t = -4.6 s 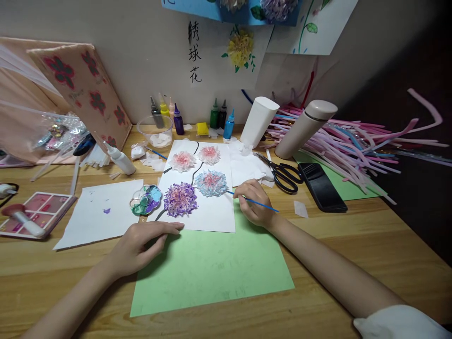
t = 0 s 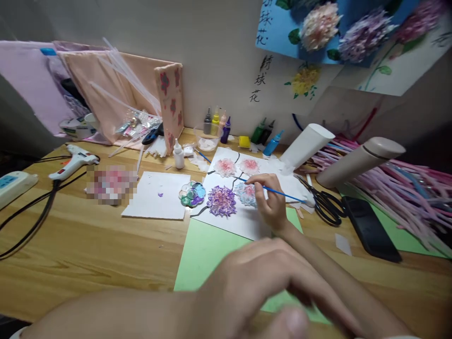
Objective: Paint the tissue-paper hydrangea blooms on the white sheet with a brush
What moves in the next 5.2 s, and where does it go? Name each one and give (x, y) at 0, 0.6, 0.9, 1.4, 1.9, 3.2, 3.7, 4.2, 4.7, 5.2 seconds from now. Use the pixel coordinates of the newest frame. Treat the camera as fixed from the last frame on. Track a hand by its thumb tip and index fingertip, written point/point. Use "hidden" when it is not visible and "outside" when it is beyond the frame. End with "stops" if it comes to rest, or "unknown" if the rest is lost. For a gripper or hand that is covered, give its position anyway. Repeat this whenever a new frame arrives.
blue paintbrush: (274, 191) (293, 205) (286, 204) (286, 203) (271, 203) (294, 188) (297, 190) (291, 189) (287, 188) (282, 187)
left hand: (293, 294)/(299, 295) (255, 243)/(259, 243) (253, 243)/(258, 244) (253, 242)/(257, 244) (253, 244)/(254, 245) (250, 235)/(261, 236) (248, 234)/(258, 237) (253, 232)/(259, 236) (250, 230)/(259, 234) (245, 232)/(261, 232)
right hand: (257, 184)/(248, 186) (278, 198)/(270, 199) (277, 198)/(268, 199) (274, 197)/(267, 199) (258, 198)/(249, 199) (285, 184)/(277, 187) (282, 187)/(273, 189) (281, 187)/(271, 187) (276, 186)/(267, 184) (274, 186)/(265, 185)

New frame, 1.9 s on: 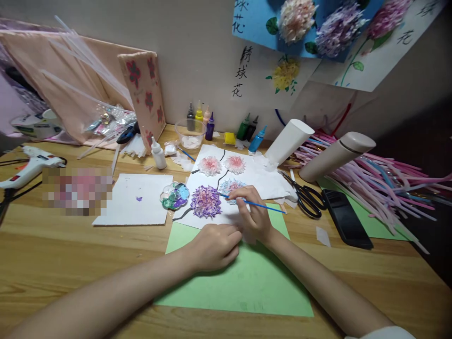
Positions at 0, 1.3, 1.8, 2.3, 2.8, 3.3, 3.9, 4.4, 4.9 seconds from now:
blue paintbrush: (251, 203) (275, 185) (278, 188) (273, 186) (268, 185) (263, 185) (260, 153) (191, 174) (242, 146)
left hand: (235, 245)/(237, 245) (232, 237)/(243, 236) (230, 235)/(241, 237) (235, 233)/(241, 236) (232, 231)/(242, 234) (228, 234)/(243, 232) (227, 237)/(239, 240) (229, 241)/(236, 243) (227, 237)/(237, 241)
right hand: (238, 199)/(230, 200) (267, 181)/(259, 185) (264, 185)/(255, 187) (263, 185)/(254, 185) (258, 184)/(250, 183) (256, 183)/(248, 183) (251, 151)/(246, 164) (183, 174)/(183, 183) (229, 148)/(224, 160)

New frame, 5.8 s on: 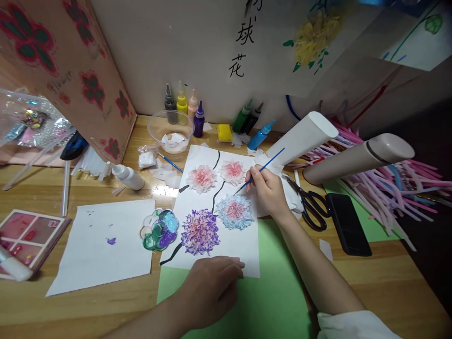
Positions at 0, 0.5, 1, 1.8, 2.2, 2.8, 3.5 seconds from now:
blue paintbrush: (260, 170) (254, 172) (262, 171) (266, 171) (269, 169) (231, 212) (269, 174)
right hand: (251, 169)/(245, 183) (248, 170)/(242, 182) (252, 169)/(245, 181) (256, 169)/(252, 185) (255, 170)/(252, 186) (217, 211)/(209, 215) (257, 172)/(248, 184)

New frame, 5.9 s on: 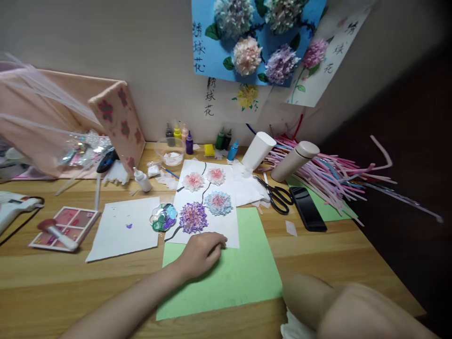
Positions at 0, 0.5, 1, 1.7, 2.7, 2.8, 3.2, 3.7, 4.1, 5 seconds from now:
blue paintbrush: hidden hidden (249, 323) (137, 249) (144, 228) (142, 229) (140, 223) (137, 230) stops
flower-shaped paint palette: (163, 218) (162, 220) (160, 219) (126, 219) (119, 209) stops
white sheet with tissue-paper hydrangeas: (205, 199) (205, 199) (205, 199) (205, 199) (205, 199) (205, 199) (205, 199) (205, 199) (202, 200) (215, 206)
left hand: (217, 246)/(228, 247) (149, 216)/(153, 215) (147, 210)/(144, 211) (109, 220)/(110, 218) (133, 241)/(131, 225) (131, 241)/(129, 224) (128, 240)/(129, 225) (131, 240)/(135, 250) (167, 256)/(170, 266) (188, 280)/(188, 293)

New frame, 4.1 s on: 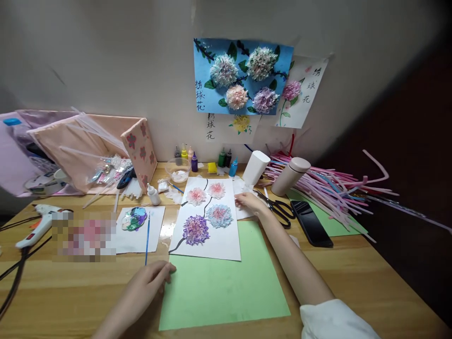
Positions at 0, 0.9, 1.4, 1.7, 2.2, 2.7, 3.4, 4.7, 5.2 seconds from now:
white sheet with tissue-paper hydrangeas: (207, 215) (218, 220) (247, 195) (247, 198) (240, 216) (233, 213) (243, 197) (218, 226) (214, 229)
left hand: (172, 262)/(175, 275) (190, 286)/(190, 301) (225, 280)/(225, 254) (220, 237)/(219, 237) (196, 227)/(194, 233) (199, 260)/(197, 256) (180, 244)/(183, 243) (187, 241)/(190, 246) (182, 239)/(183, 246)
right hand: (232, 194)/(231, 194) (250, 212)/(247, 207) (273, 222)/(275, 224) (261, 226)/(265, 222) (299, 234)/(281, 226) (265, 219)/(258, 212) (275, 221)/(268, 208) (242, 272)/(240, 253) (187, 170)/(180, 183)

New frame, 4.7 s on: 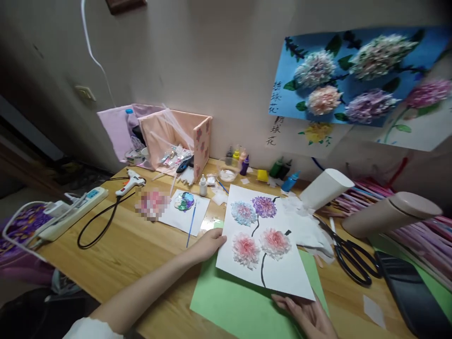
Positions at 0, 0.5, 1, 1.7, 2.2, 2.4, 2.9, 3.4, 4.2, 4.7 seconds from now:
blue paintbrush: (222, 186) (222, 186) (250, 186) (311, 186) (275, 194) (264, 201) (263, 207) (256, 207) (257, 207) (261, 206)
white sheet with tissue-paper hydrangeas: (260, 235) (253, 235) (253, 233) (251, 226) stops
left hand: (228, 237)/(229, 243) (222, 233)/(222, 240) (223, 232)/(223, 239) (223, 226)/(229, 227) stops
right hand: (286, 300)/(284, 277) (244, 169)/(235, 180) unknown

